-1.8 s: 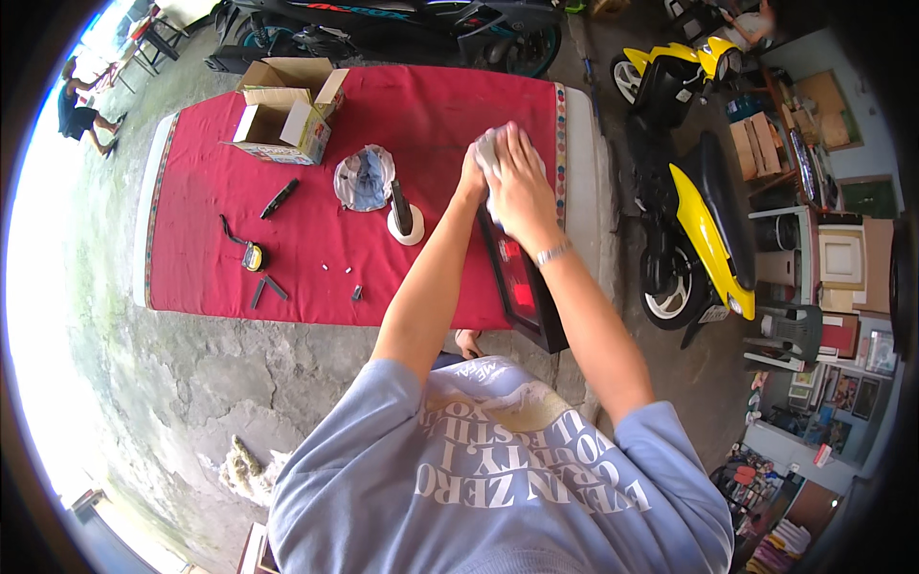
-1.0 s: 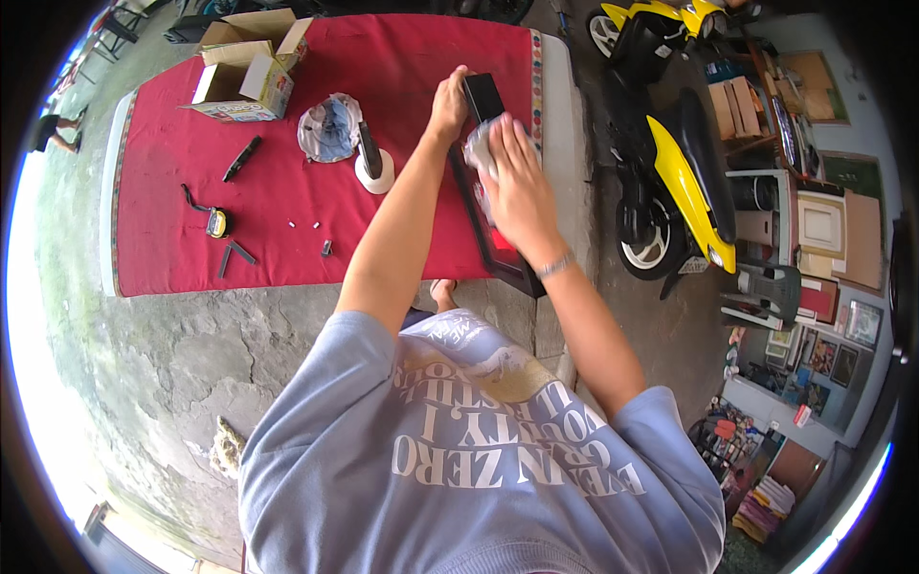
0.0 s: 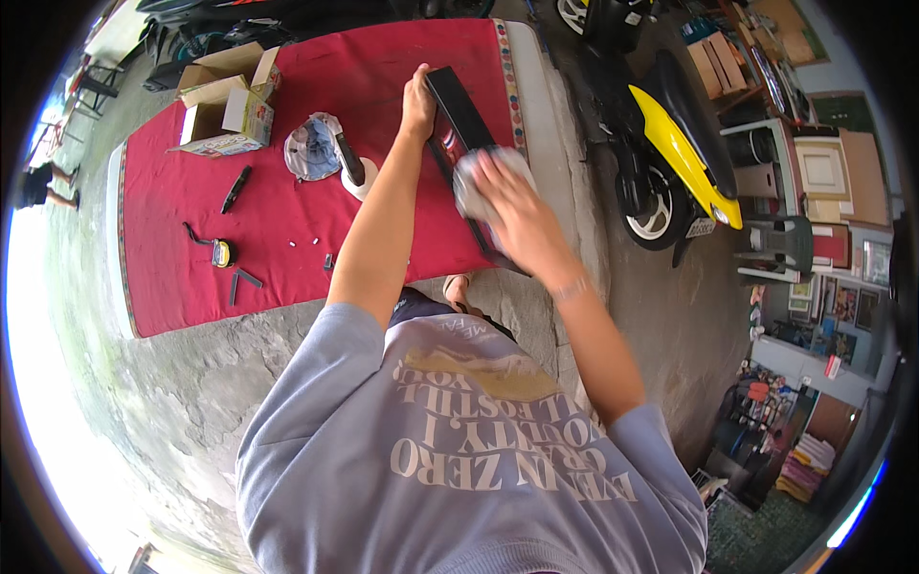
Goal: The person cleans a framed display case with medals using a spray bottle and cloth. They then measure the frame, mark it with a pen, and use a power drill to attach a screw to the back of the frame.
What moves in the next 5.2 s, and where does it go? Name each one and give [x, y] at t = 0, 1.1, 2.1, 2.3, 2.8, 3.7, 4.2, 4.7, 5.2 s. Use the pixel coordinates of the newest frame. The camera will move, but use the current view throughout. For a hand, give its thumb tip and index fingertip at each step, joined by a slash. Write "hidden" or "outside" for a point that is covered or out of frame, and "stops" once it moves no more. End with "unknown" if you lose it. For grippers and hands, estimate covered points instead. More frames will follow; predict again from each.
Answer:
black framed medal display case: [472, 158] [506, 168] [491, 205] [494, 206] [492, 192] [498, 193] [493, 197] [500, 197] [497, 188]
white wiping cloth: [481, 181] [555, 243] [566, 208] [573, 203] [468, 246] [490, 231] [523, 219] [544, 216] [441, 243]
left hand: [419, 66]/[443, 77] [386, 115]/[411, 107] [387, 259]/[387, 229] [391, 263]/[394, 230] [394, 233]/[398, 211] [412, 213]/[407, 192] [414, 216]/[410, 192] [414, 220]/[407, 193] [394, 214]/[401, 191]
right hand: [493, 218]/[479, 176] [595, 227]/[589, 212] [594, 180]/[579, 170] [596, 179]/[581, 173] [475, 256]/[478, 240] [494, 246]/[490, 230] [520, 235]/[515, 220] [542, 226]/[535, 210] [448, 252]/[450, 245]

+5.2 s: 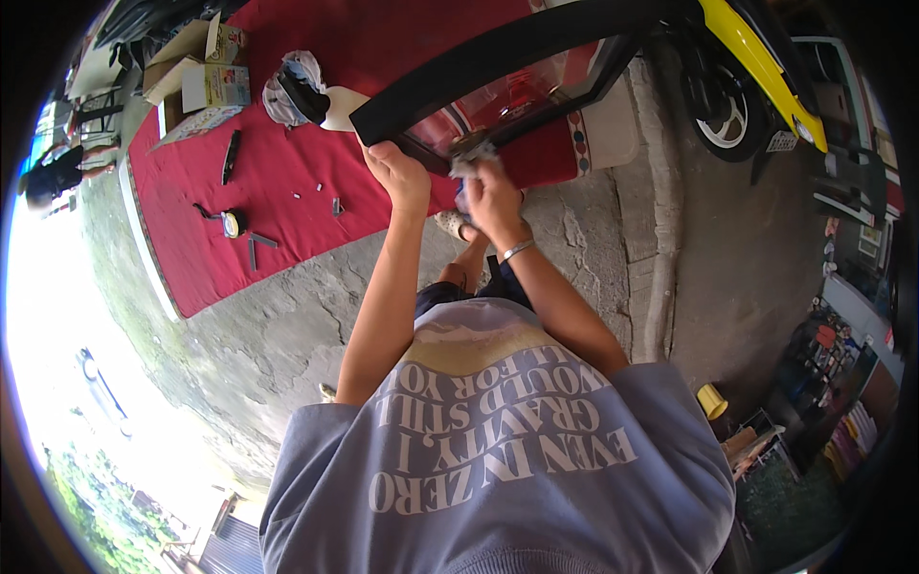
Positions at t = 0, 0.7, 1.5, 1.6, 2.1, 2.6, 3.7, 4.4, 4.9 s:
black framed medal display case: [510, 86] [503, 79] [516, 87] [515, 87] [505, 83] [501, 84] [495, 120] [494, 132] [508, 135]
white wiping cloth: [472, 161] [443, 177] [610, 83] [614, 82] [687, 110] outside stops
left hand: [369, 147]/[385, 114] [352, 137]/[368, 99] [390, 136]/[394, 113] [388, 134]/[393, 114] [380, 129]/[387, 107] [407, 158]/[401, 149] [403, 154]/[401, 160] [570, 200]/[557, 159] [426, 329]/[422, 335]
right hand: [472, 173]/[474, 165] [443, 168]/[432, 161] [624, 77]/[630, 61] [615, 88]/[625, 66] [681, 97]/[682, 92] [629, 52]/[592, 52] [566, 103]/[586, 128] [629, 231]/[635, 238] [656, 323]/[653, 320]

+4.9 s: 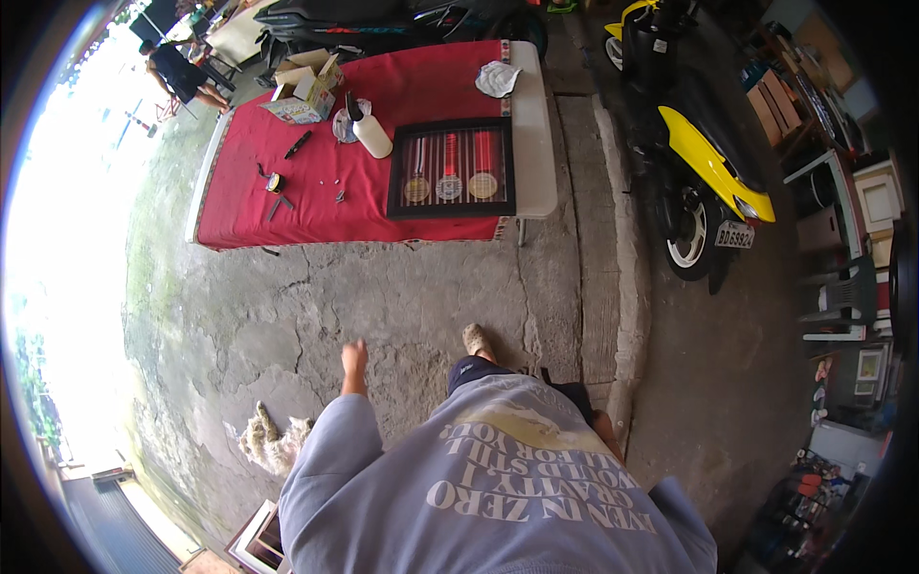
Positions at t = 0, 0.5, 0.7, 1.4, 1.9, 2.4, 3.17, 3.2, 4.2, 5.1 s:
left hand: [356, 341]/[352, 350] [495, 418]/[483, 421] [489, 400]/[472, 402] [635, 435]/[626, 429] [585, 544]/[581, 537] [597, 536]/[600, 526] outside outside unknown
right hand: [582, 413]/[581, 412] [629, 452]/[623, 453] [635, 464]/[630, 463] [459, 496]/[456, 497] [480, 543]/[477, 537] [478, 554]/[478, 546] [378, 557]/[379, 551] [371, 561]/[372, 555] outside outside

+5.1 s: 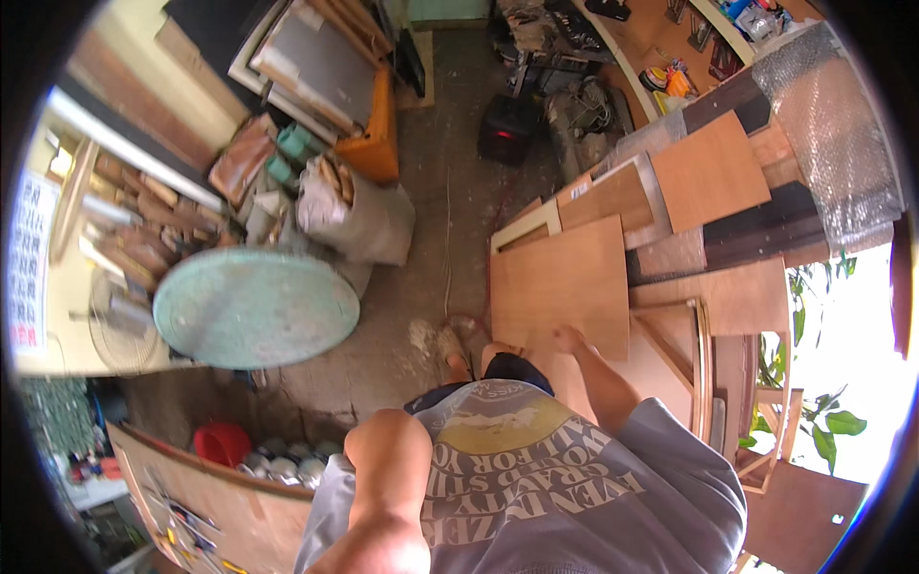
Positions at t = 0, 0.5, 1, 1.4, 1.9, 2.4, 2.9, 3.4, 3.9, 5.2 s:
left hand: outside outside outside outside outside outside [496, 1]/[493, 4] [536, 13]/[534, 15] [526, 15]/[522, 17] [537, 15]/[536, 16]
right hand: [545, 333]/[549, 335] [516, 272]/[522, 279] [506, 55]/[507, 62] [551, 40]/[552, 48] [586, 59]/[589, 62] [588, 60]/[590, 60] [588, 46]/[590, 45] [581, 43]/[583, 44] [587, 52]/[588, 53] [560, 14]/[561, 15]

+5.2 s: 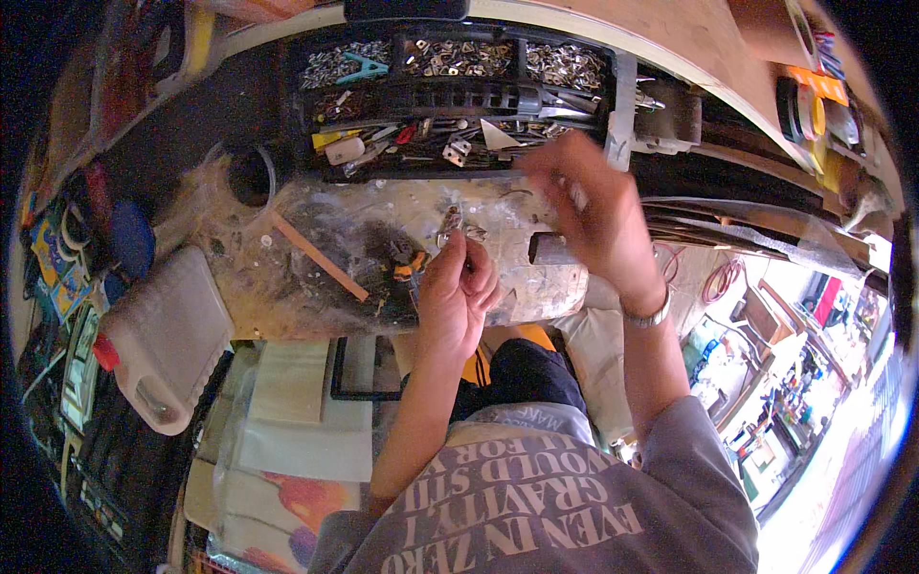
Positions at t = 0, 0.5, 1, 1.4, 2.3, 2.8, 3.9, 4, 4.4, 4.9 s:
small metal frame hanger: [464, 234] [426, 266] [387, 300] [381, 319] [384, 334] hidden hidden hidden hidden hidden
left hand: [448, 234]/[479, 252] [391, 258]/[416, 234] [319, 288]/[360, 231] [318, 298]/[349, 250] [317, 307]/[349, 263] [332, 346]/[366, 369] [435, 368]/[432, 373] [436, 360]/[432, 361] [526, 343]/[492, 364] [677, 370]/[664, 374]
right hand: [534, 181]/[529, 169] [359, 88]/[343, 74] [342, 57]/[342, 48] [338, 43]/[343, 35] [392, 309]/[373, 295] [427, 507]/[383, 505] [537, 463]/[545, 450] [543, 463]/[557, 449] [603, 461]/[614, 451] [688, 451]/[689, 448]

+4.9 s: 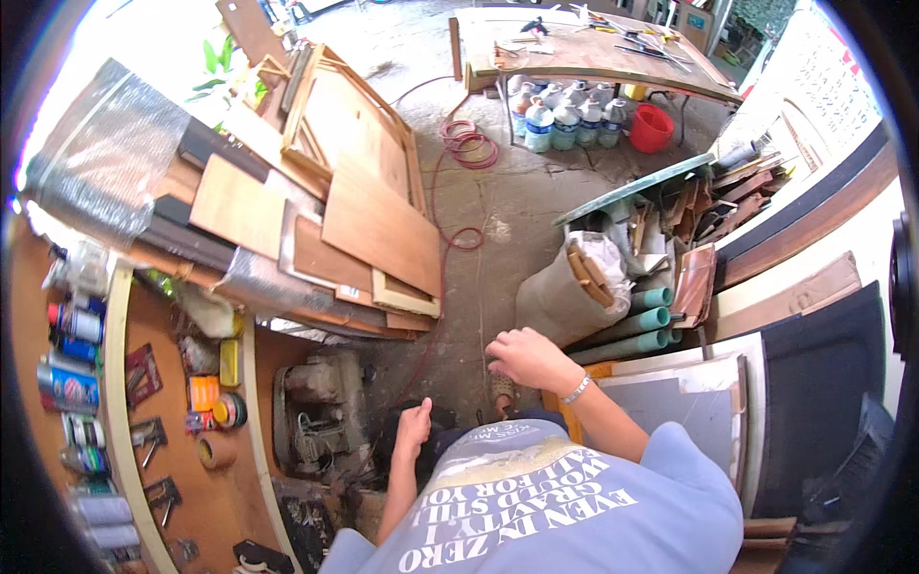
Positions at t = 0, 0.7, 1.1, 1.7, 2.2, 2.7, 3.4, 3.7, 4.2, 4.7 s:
left hand: [428, 399]/[426, 423] [474, 253]/[466, 271] [439, 136]/[444, 143] [413, 70]/[417, 66] [407, 45]/[411, 41] [409, 16]/[415, 14] outside outside outside outside
right hand: [496, 369]/[500, 358] [537, 249]/[540, 245] [479, 121]/[480, 119] [420, 59]/[418, 57] [408, 34]/[406, 33] [409, 8]/[408, 7] outside [474, 19]/[475, 21] outside/[467, 3] outside

